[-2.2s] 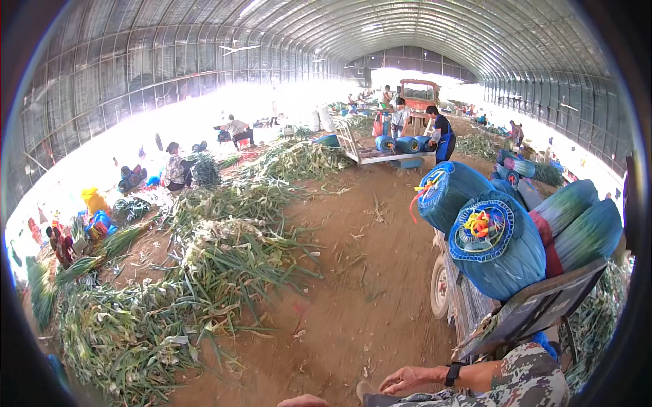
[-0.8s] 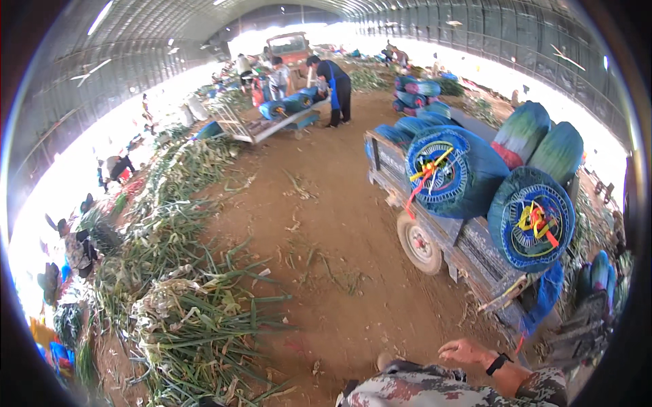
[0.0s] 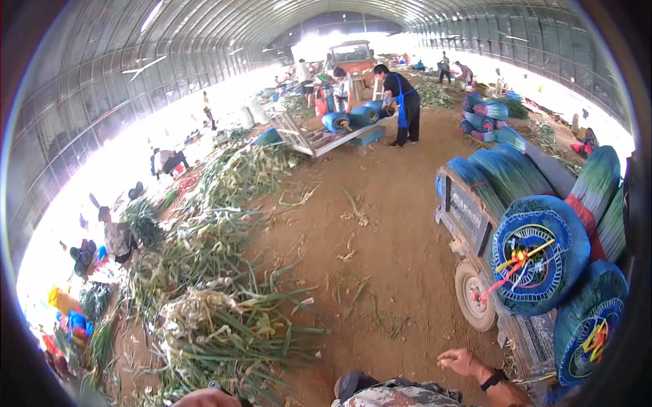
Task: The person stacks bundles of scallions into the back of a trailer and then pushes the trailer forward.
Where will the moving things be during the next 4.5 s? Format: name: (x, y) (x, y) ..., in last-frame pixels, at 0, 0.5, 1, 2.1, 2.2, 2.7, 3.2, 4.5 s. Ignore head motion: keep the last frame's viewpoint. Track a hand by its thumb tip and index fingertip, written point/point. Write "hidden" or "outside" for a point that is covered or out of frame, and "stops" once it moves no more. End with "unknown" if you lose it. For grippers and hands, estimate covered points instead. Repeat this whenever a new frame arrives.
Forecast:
left hand: outside (325, 260)/(322, 267) (296, 291)/(316, 298) (253, 287)/(283, 303) (258, 278)/(289, 295) (358, 226)/(358, 227) (336, 255)/(339, 265) (244, 286)/(267, 291)
right hand: (443, 364)/(440, 360) (421, 375)/(419, 374) (463, 337)/(459, 338) (551, 226)/(559, 207) (552, 228)/(560, 207) (558, 225)/(564, 212) stops

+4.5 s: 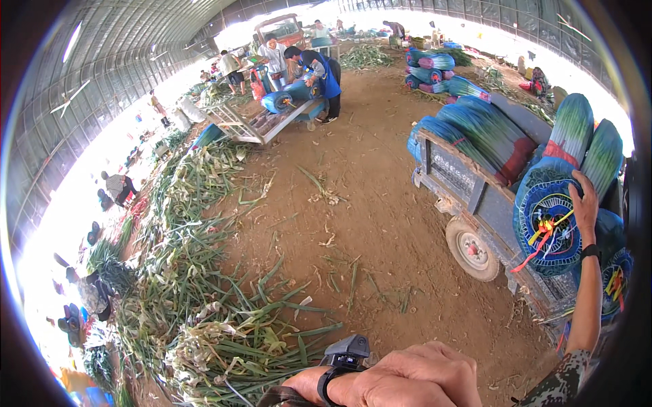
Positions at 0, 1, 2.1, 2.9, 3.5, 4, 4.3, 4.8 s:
left hand: outside outside outside outside outside/(471, 390) outside outside outside

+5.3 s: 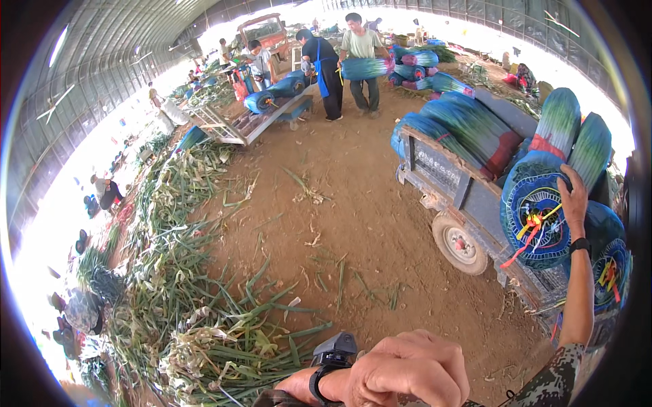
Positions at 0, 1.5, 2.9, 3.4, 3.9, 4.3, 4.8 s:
scallion bundle in blue mesh bag: (537, 209) hidden (540, 209) (536, 204) (533, 200) stops
left hand: outside (321, 355)/(323, 360) (330, 357)/(330, 360) unknown

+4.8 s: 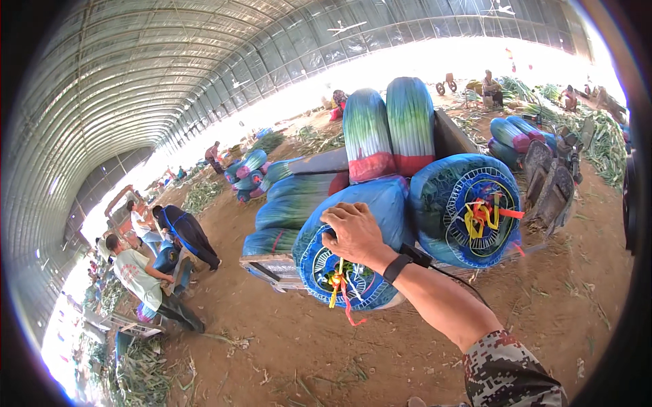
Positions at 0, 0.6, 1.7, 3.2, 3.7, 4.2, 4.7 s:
scallion bundle in blue mesh bag: (352, 238) (356, 241) (371, 240) (364, 230) stops
right hand: (328, 232)/(327, 219) (332, 229)/(331, 218) (357, 211)/(360, 200) (311, 267)/(317, 264) (341, 250)/(346, 252) stops

